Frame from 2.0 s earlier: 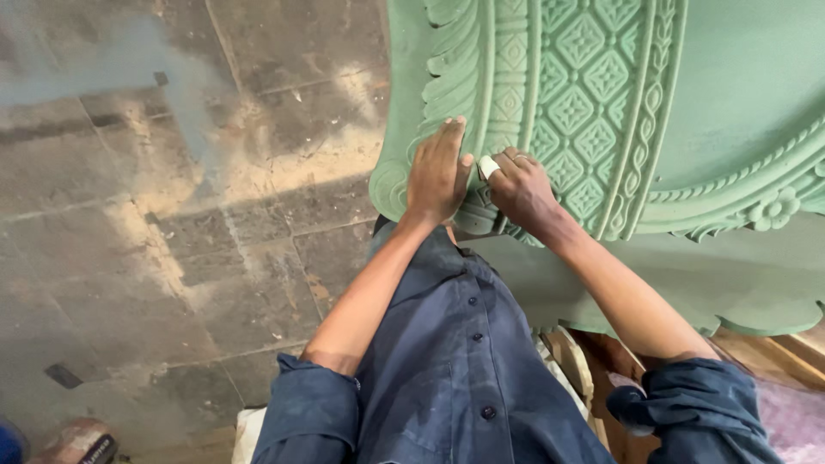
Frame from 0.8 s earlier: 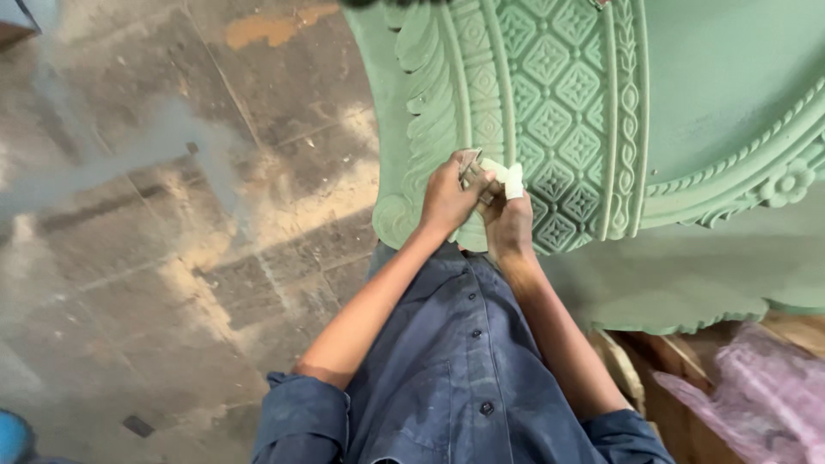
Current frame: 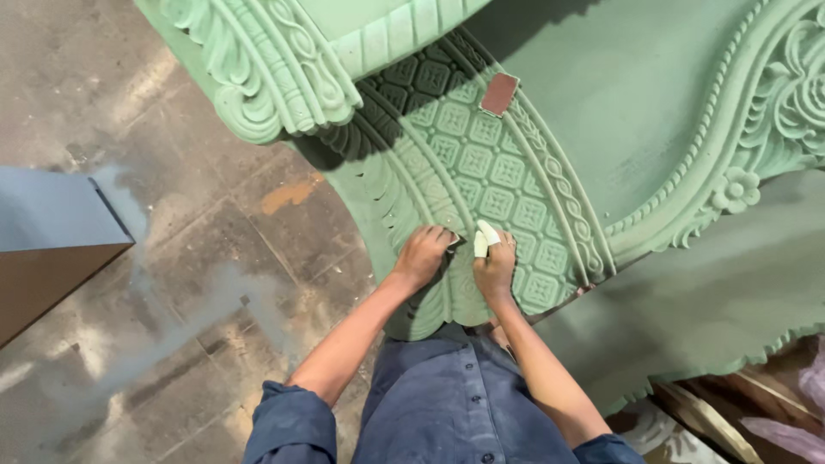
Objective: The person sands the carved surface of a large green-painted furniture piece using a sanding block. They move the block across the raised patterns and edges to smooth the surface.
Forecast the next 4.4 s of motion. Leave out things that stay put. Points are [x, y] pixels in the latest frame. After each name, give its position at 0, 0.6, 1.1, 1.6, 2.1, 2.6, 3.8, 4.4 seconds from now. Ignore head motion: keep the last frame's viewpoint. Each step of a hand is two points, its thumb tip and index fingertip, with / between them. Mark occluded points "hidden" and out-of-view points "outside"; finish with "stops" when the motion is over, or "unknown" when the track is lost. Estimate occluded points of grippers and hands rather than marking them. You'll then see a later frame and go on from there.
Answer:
small folded piece of reddish-brown sandpaper: [454, 240] [465, 235] [439, 206] [459, 202] [448, 214] [443, 208] [440, 163] [436, 165]
left hand: [456, 245]/[456, 240] [455, 239]/[455, 234] [437, 211]/[440, 205] [447, 210]/[447, 205] [441, 213]/[442, 208] [444, 207]/[444, 203] [432, 167]/[432, 164] [432, 171]/[428, 170]
right hand: [481, 243]/[481, 229] [482, 236]/[484, 224] [485, 229]/[491, 220] [481, 229]/[490, 215] [480, 233]/[485, 216] [475, 235]/[481, 221] [472, 228]/[481, 213] [469, 233]/[481, 211]

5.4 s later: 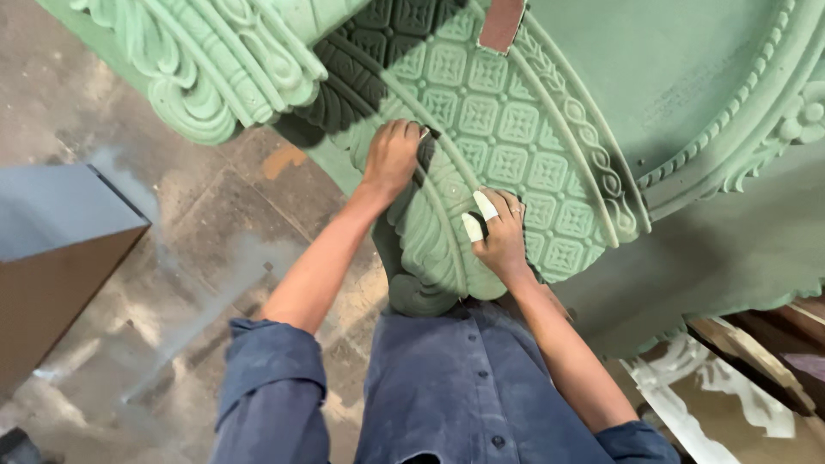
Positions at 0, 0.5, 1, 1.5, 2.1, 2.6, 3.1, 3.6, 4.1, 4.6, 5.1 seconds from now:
small folded piece of reddish-brown sandpaper: [423, 133] [424, 152] [407, 172] [423, 148] [432, 131] [389, 113] [392, 111] [385, 124] [405, 135] [409, 135] hidden
left hand: [420, 136]/[414, 134] [417, 161]/[418, 155] [392, 189]/[397, 178] [425, 150]/[417, 146] [429, 145]/[424, 135] [392, 117]/[374, 113] [393, 115]/[382, 105] [380, 128]/[377, 125] [404, 140]/[402, 136] [394, 148]/[399, 144] [378, 117]/[368, 107]
right hand: [466, 218]/[476, 194] [458, 188]/[442, 155] [464, 174]/[451, 139] [461, 165]/[455, 134] [454, 154]/[456, 129] [451, 150]/[455, 124] [450, 155]/[456, 128] [431, 179]/[440, 150] [439, 181]/[450, 153] [437, 185]/[447, 156] [442, 182]/[453, 152]

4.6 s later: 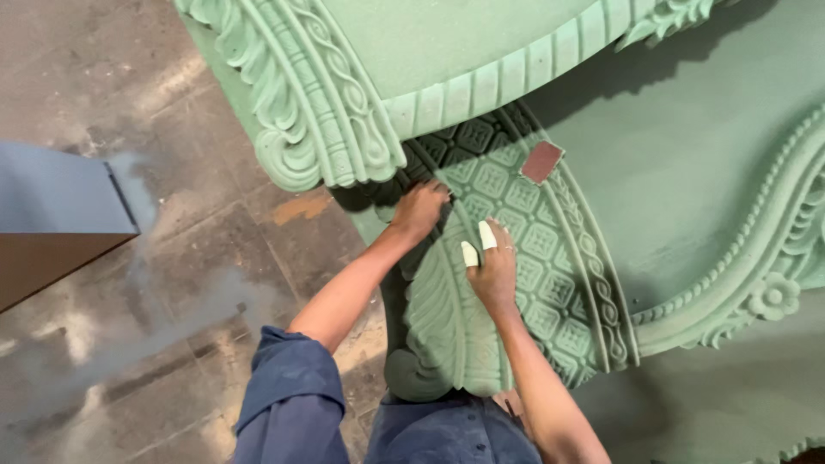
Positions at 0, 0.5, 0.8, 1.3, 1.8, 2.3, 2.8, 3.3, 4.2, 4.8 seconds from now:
small folded piece of reddish-brown sandpaper: [447, 195] hidden hidden hidden [453, 223] [446, 231] hidden hidden hidden hidden
left hand: [431, 202]/[436, 200] [423, 171]/[418, 160] [426, 175]/[426, 169] [436, 216]/[438, 200] [442, 226]/[445, 217] [437, 232]/[448, 230] [403, 216]/[379, 209] [404, 211]/[377, 200] stops
right hand: [464, 246]/[482, 225] [470, 245]/[488, 223] [471, 248]/[490, 226] [471, 281]/[486, 257] [481, 270]/[495, 248] [461, 236]/[461, 226] [440, 191]/[434, 182] [424, 190]/[402, 170] [411, 183]/[399, 169] [447, 179]/[435, 155]

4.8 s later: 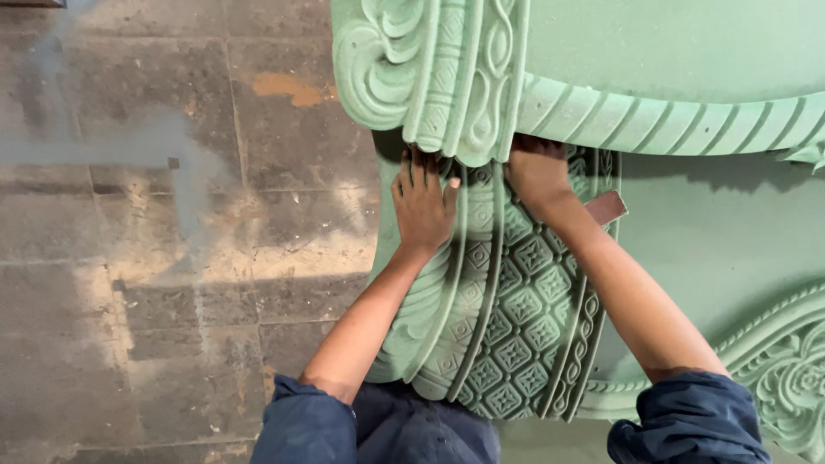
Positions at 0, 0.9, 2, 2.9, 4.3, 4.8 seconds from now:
small folded piece of reddish-brown sandpaper: hidden hidden hidden hidden [481, 351] [493, 380]
left hand: [455, 181]/[428, 150] [465, 172]/[435, 145] [463, 169]/[436, 144] [450, 166]/[435, 146] [461, 169]/[441, 135] [470, 159]/[446, 131]
right hand: [508, 166]/[508, 136] [484, 112]/[482, 82] [464, 115]/[460, 94] [476, 164]/[482, 148] [424, 363]/[461, 335] [440, 375]/[482, 348]

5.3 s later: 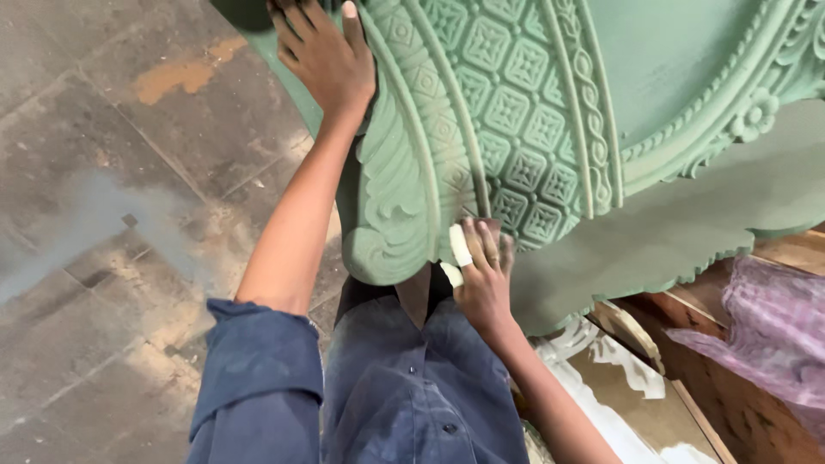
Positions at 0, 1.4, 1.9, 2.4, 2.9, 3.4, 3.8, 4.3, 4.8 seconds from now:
small folded piece of reddish-brown sandpaper: [487, 232] [486, 201] [494, 205] [478, 177] [493, 156] [482, 170] [469, 159] [472, 136] [475, 146]
left hand: [351, 5]/outside [480, 210]/[482, 205] [482, 209]/[487, 202] [474, 182]/[475, 174] [482, 172]/[487, 162] [477, 179]/[477, 168] [470, 160]/[465, 157] [470, 146]/[472, 133] [471, 155]/[469, 146]
right hand: [461, 271]/[460, 236] [531, 176]/[535, 159] [529, 175]/[537, 154] [531, 175]/[542, 155] [529, 183]/[532, 162] [526, 182]/[529, 160] [528, 190]/[538, 166] [525, 196]/[539, 168] [525, 196]/[539, 168]

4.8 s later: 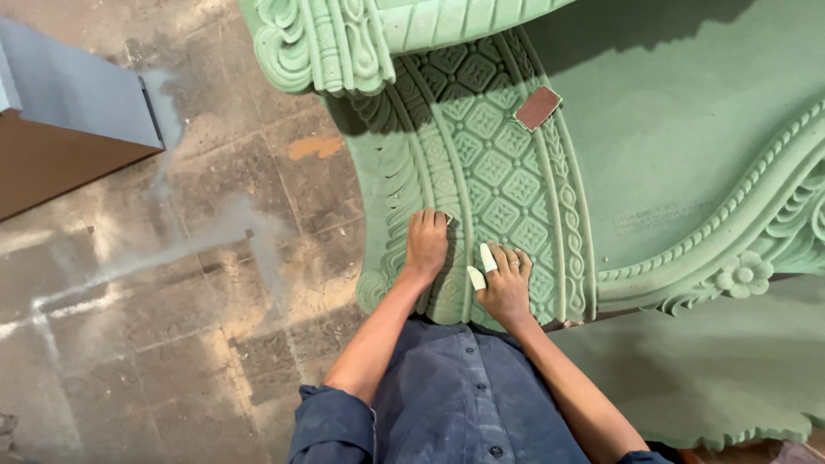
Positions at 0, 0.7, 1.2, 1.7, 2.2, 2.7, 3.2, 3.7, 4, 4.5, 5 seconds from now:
small folded piece of reddish-brown sandpaper: [447, 219] [417, 257] [415, 254] [444, 239] [410, 238] [414, 232] [419, 209] [404, 153] hidden hidden hidden
left hand: [442, 225]/[442, 218] [419, 257]/[416, 254] [420, 262]/[397, 239] [449, 279]/[450, 256] [357, 238]/[352, 217] [364, 215]/[356, 188] [374, 190]/[367, 167] [360, 147]/[349, 130] [355, 134]/[346, 119] [354, 135]/[357, 122] [351, 136]/[356, 122]
right hand: [475, 268]/[487, 245] [476, 268]/[489, 246] [476, 263]/[488, 241] [446, 246]/[452, 238] [403, 239]/[420, 239] [407, 236]/[416, 236] [420, 205]/[427, 200] [403, 166]/[404, 152] [398, 145]/[397, 119] [414, 107]/[413, 90] [417, 129]/[417, 111]

